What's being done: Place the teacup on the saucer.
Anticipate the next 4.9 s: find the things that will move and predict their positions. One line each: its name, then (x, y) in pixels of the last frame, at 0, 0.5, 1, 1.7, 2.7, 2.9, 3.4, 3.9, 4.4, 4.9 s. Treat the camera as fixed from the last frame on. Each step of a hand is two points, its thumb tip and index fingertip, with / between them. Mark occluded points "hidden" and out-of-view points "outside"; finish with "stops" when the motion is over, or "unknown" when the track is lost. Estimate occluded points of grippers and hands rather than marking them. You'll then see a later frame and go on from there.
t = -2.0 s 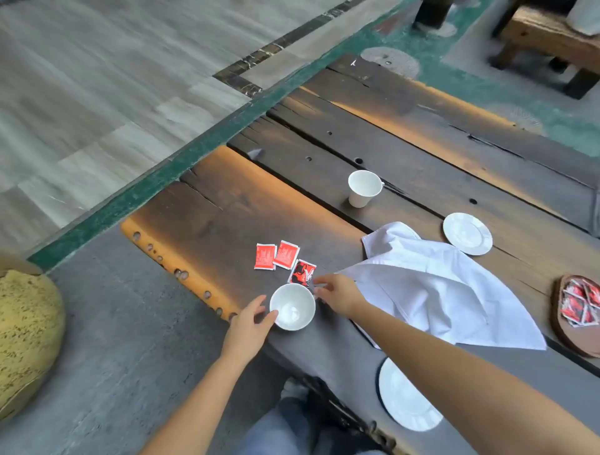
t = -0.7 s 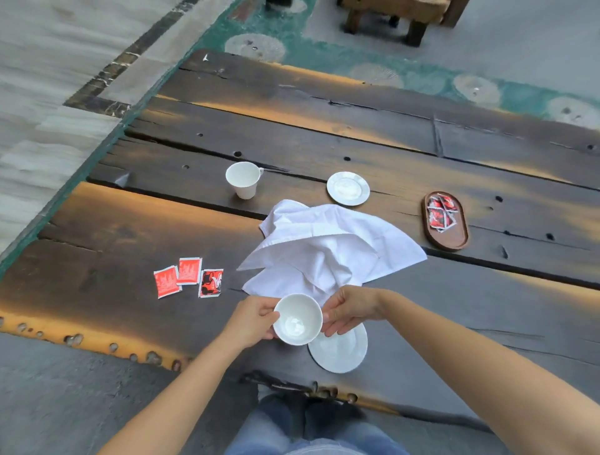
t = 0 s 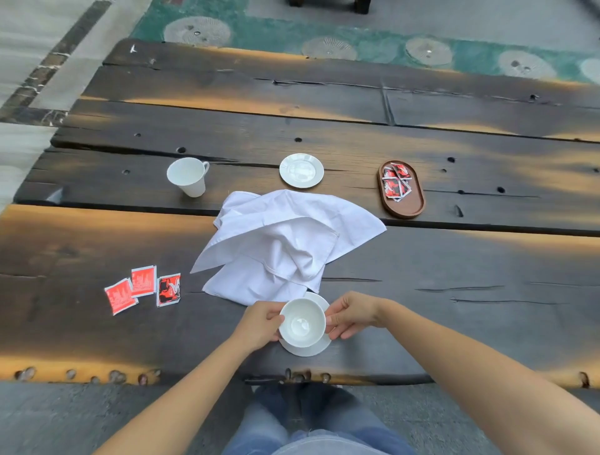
wide white teacup: (302, 323) (305, 322) (306, 321) (306, 311) stops
tall white teacup: (187, 176) (187, 176) (187, 176) (187, 176) (186, 171) (191, 177) (208, 167) (285, 153) (304, 159) (303, 159)
left hand: (278, 317)/(297, 306) (281, 317)/(308, 308) (290, 314)/(304, 306) (225, 229)/(221, 217) (170, 168)/(167, 168) (173, 174)/(172, 172) (185, 164)/(190, 160) (264, 145)/(270, 144) (283, 155)/(290, 151) (285, 154)/(289, 152)
right hand: (324, 320)/(320, 321) (327, 319)/(321, 319) (329, 316)/(326, 313) (288, 201)/(284, 197) (211, 153)/(208, 155) (209, 158)/(208, 164) (228, 163)/(228, 164) (304, 156)/(304, 157) (321, 162)/(322, 162) (320, 164)/(320, 163)

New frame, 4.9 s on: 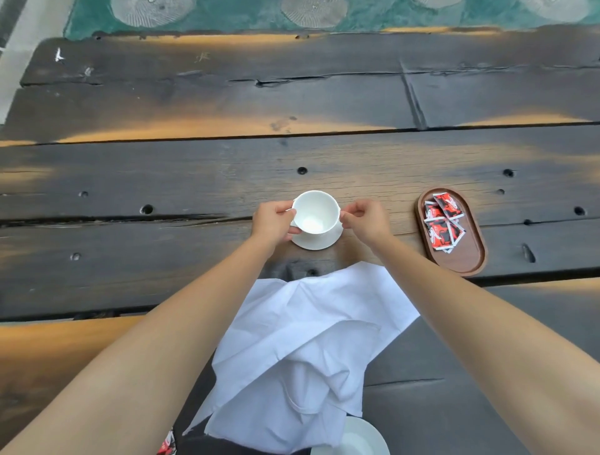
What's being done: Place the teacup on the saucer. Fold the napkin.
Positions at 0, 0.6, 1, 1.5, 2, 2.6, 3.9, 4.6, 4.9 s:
white cloth napkin: (309, 321) (309, 321) (309, 321) (305, 328) (288, 331) (242, 337) (18, 379) (227, 403) (207, 407)
left hand: (291, 211)/(295, 202) (283, 237)/(272, 223) (289, 344)/(282, 314) (220, 377)/(249, 358) (142, 373)/(154, 373) (17, 415)/(38, 398) outside outside outside
right hand: (340, 216)/(341, 217) (354, 220)/(356, 216) (297, 290)/(304, 305) (343, 355)/(330, 345) (345, 277)/(359, 292) (305, 232)/(299, 257) (157, 192)/(155, 218) (332, 258)/(335, 278) (288, 237)/(318, 260)

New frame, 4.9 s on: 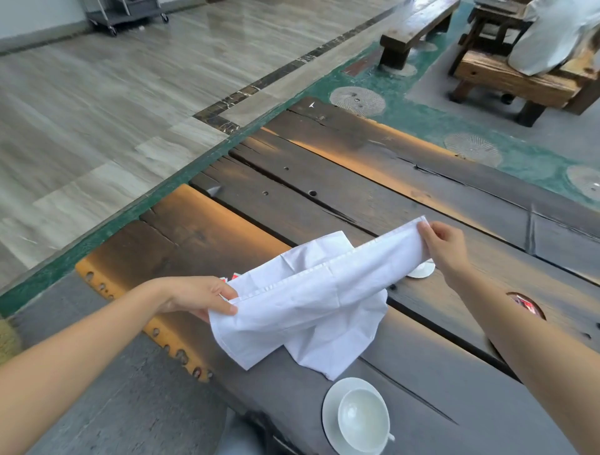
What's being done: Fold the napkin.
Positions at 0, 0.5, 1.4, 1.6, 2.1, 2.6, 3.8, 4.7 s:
white cloth napkin: (309, 291) (286, 265) (288, 280) (298, 286) (294, 288) (294, 284) (296, 166) (246, 252)
left hand: (238, 311)/(243, 320) (218, 277)/(211, 277) (225, 288)/(237, 271) (225, 309)/(252, 287) (226, 311)/(256, 292) (224, 294)/(232, 297) (264, 119)/(266, 124) (212, 255)/(198, 255)
right hand: (419, 223)/(429, 243) (361, 194)/(367, 207) (353, 230)/(358, 223) (368, 253)/(389, 254) (360, 277)/(379, 265) (266, 310)/(267, 311) (334, 150)/(337, 144) (299, 247)/(296, 245)

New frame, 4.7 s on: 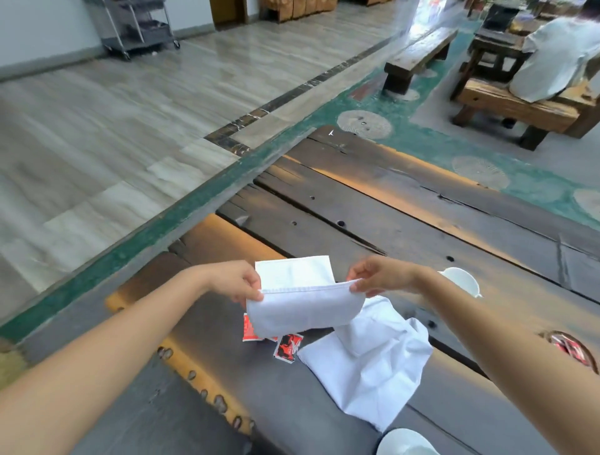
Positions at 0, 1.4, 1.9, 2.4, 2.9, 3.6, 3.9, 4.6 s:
white cloth napkin: (300, 296) (297, 297) (297, 302) (293, 293) (293, 293) (292, 284) (290, 284) (280, 290)
left hand: (263, 298)/(251, 300) (264, 264)/(264, 266) (264, 270)/(263, 269) (274, 316)/(279, 299) (265, 349)/(275, 329) (264, 316)/(271, 313) (258, 299)/(259, 299) (248, 276)/(246, 277)
right hand: (351, 290)/(349, 289) (328, 263)/(331, 262) (327, 272)/(329, 268) (326, 316)/(322, 309) (330, 331)/(323, 318) (327, 304)/(329, 300) (330, 310)/(329, 309) (315, 308)/(313, 300)

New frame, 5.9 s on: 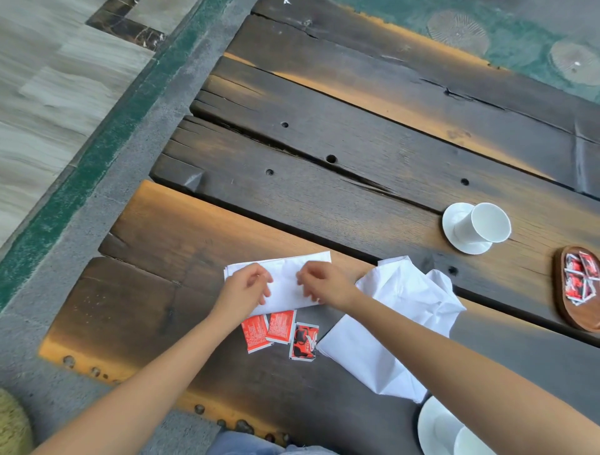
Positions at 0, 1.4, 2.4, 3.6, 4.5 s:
white cloth napkin: (281, 282) (280, 282) (281, 238) (284, 245) (291, 267)
left hand: (263, 273)/(268, 284) (245, 271)/(245, 255) (253, 271)/(260, 245) (259, 283)/(269, 266) (266, 292)/(274, 271)
right hand: (298, 274)/(301, 284) (307, 316)/(311, 324) (298, 283)/(294, 262) (305, 282)/(304, 277) (313, 280)/(312, 279)

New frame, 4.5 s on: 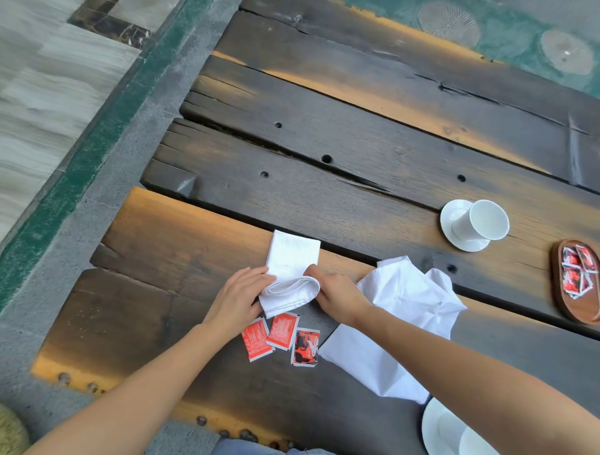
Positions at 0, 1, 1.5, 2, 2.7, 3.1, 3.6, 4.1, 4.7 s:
white cloth napkin: (290, 272) (292, 279) (291, 280) (292, 282) (292, 281) (291, 282) (318, 285) (464, 301) (537, 273)
left hand: (265, 298)/(273, 277) (274, 279)/(264, 271) (268, 283)/(273, 263) (279, 295)/(277, 261) (272, 283)/(259, 252) (276, 278)/(264, 271) (302, 272)/(287, 264) (449, 297)/(441, 281) (523, 278)/(506, 270)
right hand: (312, 285)/(311, 284) (312, 260)/(319, 285) (310, 271)/(316, 284) (308, 282)/(307, 258) (318, 271)/(320, 256) (313, 276)/(314, 276) (346, 272)/(344, 278) (492, 291)/(493, 300) (566, 272)/(560, 273)

